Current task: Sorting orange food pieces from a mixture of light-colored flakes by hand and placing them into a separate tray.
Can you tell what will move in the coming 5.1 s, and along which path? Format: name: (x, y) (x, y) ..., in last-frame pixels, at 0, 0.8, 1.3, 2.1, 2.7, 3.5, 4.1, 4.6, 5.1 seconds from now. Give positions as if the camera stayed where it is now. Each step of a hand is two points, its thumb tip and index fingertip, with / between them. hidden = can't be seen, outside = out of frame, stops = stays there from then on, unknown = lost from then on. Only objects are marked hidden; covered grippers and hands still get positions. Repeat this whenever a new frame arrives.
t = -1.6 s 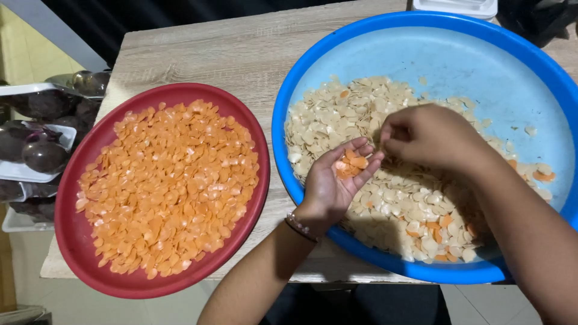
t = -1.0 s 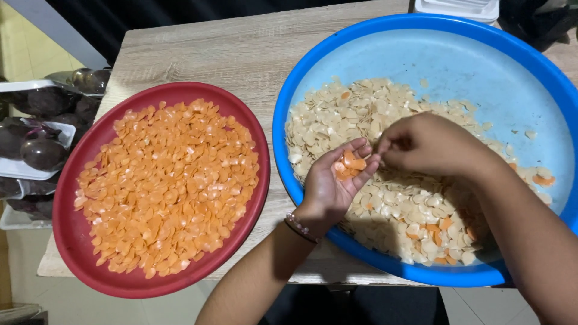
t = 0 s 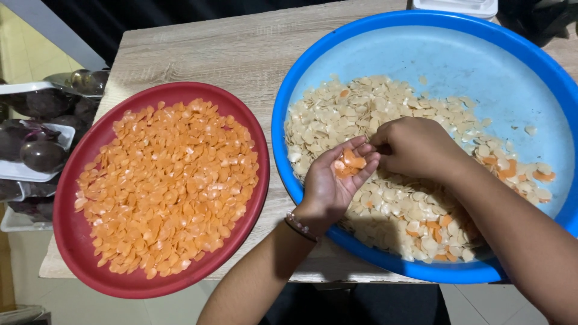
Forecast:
right hand: (378, 162)/(372, 155) (385, 193)/(371, 195) (374, 209)/(374, 211) (393, 134)/(385, 133) (402, 150)/(402, 154) (381, 145)/(370, 141) (375, 161)/(375, 161) (377, 154)/(378, 152) (373, 161)/(379, 155)

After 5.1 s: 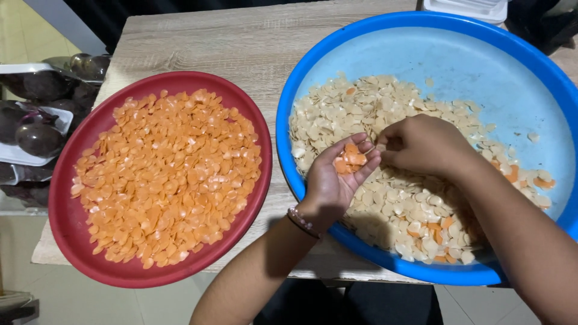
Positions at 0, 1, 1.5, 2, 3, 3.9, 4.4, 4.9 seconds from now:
left hand: (341, 143)/(362, 135) (351, 141)/(368, 138) stops
right hand: (378, 160)/(384, 155) (389, 143)/(382, 153) (376, 152)/(379, 163) (379, 144)/(386, 159) (433, 162)/(430, 150) (407, 146)/(394, 151) (416, 156)/(401, 156) (413, 152)/(406, 158)

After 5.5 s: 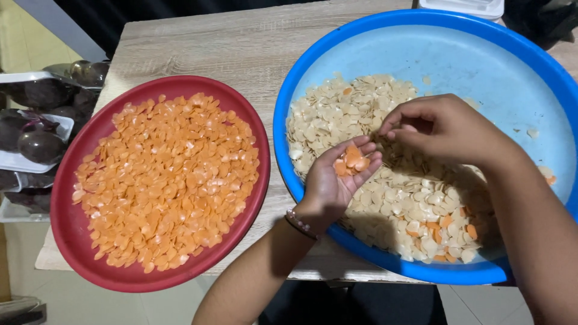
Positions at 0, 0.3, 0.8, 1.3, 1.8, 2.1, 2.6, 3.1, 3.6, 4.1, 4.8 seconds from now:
right hand: (394, 134)/(379, 132) (400, 152)/(399, 156) (412, 174)/(413, 176) (399, 171)/(401, 172) (403, 166)/(394, 162) (396, 154)/(380, 154) (402, 160)/(397, 165) (406, 162)/(415, 164) (422, 153)/(416, 162) (401, 190)/(387, 192) (446, 224)/(432, 224)

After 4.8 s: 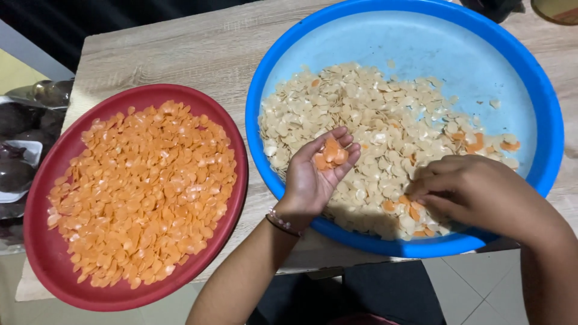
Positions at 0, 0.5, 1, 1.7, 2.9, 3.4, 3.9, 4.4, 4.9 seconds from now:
handful of orange flakes: (331, 155) (343, 161) (343, 162) (342, 164) (350, 176) (319, 157) (315, 158) (326, 165) (314, 156)
small orange flake: (315, 82) (315, 82) (315, 82) (315, 82) (315, 82) (315, 82) (322, 76) (319, 154) hidden
left hand: (325, 137)/(343, 130) (338, 144)/(359, 140) (338, 145)/(358, 141) (338, 145)/(358, 142) (347, 157)/(369, 153) (309, 142)/(324, 132) (304, 141)/(319, 129) (313, 146)/(332, 137) (305, 138)/(317, 130)
right hand: (421, 201)/(408, 203) (424, 212)/(414, 210) (420, 201)/(411, 197) (421, 209)/(416, 212) (384, 201)/(387, 197) (339, 93)/(334, 90) (323, 82)/(320, 79) (323, 152)/(315, 140) (357, 156)/(347, 147)

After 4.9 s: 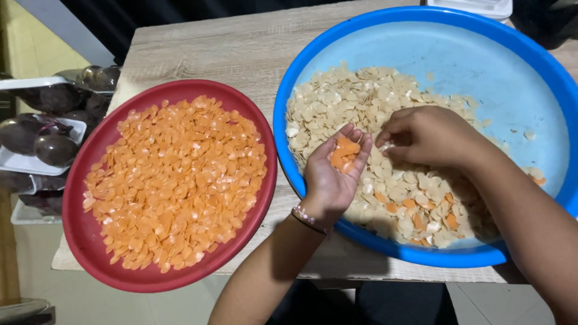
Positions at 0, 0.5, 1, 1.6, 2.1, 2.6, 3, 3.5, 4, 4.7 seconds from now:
handful of orange flakes: (344, 153) (345, 154) (355, 157) (352, 158) (352, 156) (355, 161) (344, 155) (354, 161) (348, 158) (363, 170)
orange flake: (391, 207) (391, 207) (391, 207) (391, 207) (391, 207) (391, 207) (391, 207) (391, 207) (391, 207) (375, 166)
left hand: (336, 135)/(349, 127) (337, 136)/(350, 127) (349, 139)/(367, 131) (348, 138)/(361, 131) (348, 138)/(360, 131) (353, 141)/(367, 136) (333, 139)/(349, 130) (350, 142)/(365, 134) (342, 139)/(357, 131) (362, 149)/(380, 143)
right hand: (388, 153)/(377, 145) (395, 160)/(388, 157) (390, 141)/(391, 146) (429, 125)/(422, 126) (418, 134)/(412, 135) (385, 148)/(372, 148) (381, 202)/(388, 196) (383, 168)/(373, 167) (398, 201)/(388, 201) (386, 166)/(373, 161)

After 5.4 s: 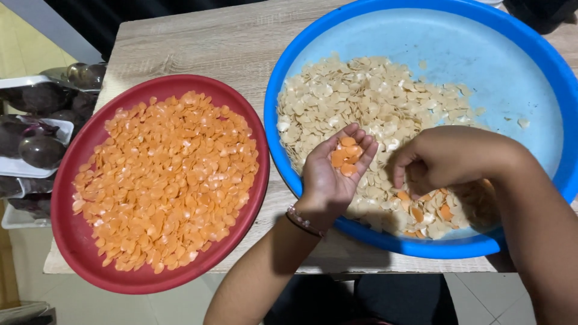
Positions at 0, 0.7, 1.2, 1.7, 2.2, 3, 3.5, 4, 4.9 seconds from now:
handful of orange flakes: (347, 155) (347, 157) (347, 159) (350, 158) (360, 163) (354, 161) (365, 168) (352, 161) (366, 169)
left hand: (337, 136)/(354, 126) (341, 137)/(355, 129) (341, 138)/(357, 128) (344, 137)/(358, 128) (358, 143)/(377, 138) (349, 139)/(366, 131) (363, 147)/(384, 146) (348, 139)/(362, 133) (366, 146)/(382, 142)
right hand: (422, 185)/(394, 192) (394, 188)/(391, 197) (406, 176)/(418, 181) (415, 199)/(436, 192) (408, 142)/(394, 143) (412, 161)/(417, 171) (397, 143)/(383, 138) (419, 211)/(412, 209) (395, 153)/(380, 149)

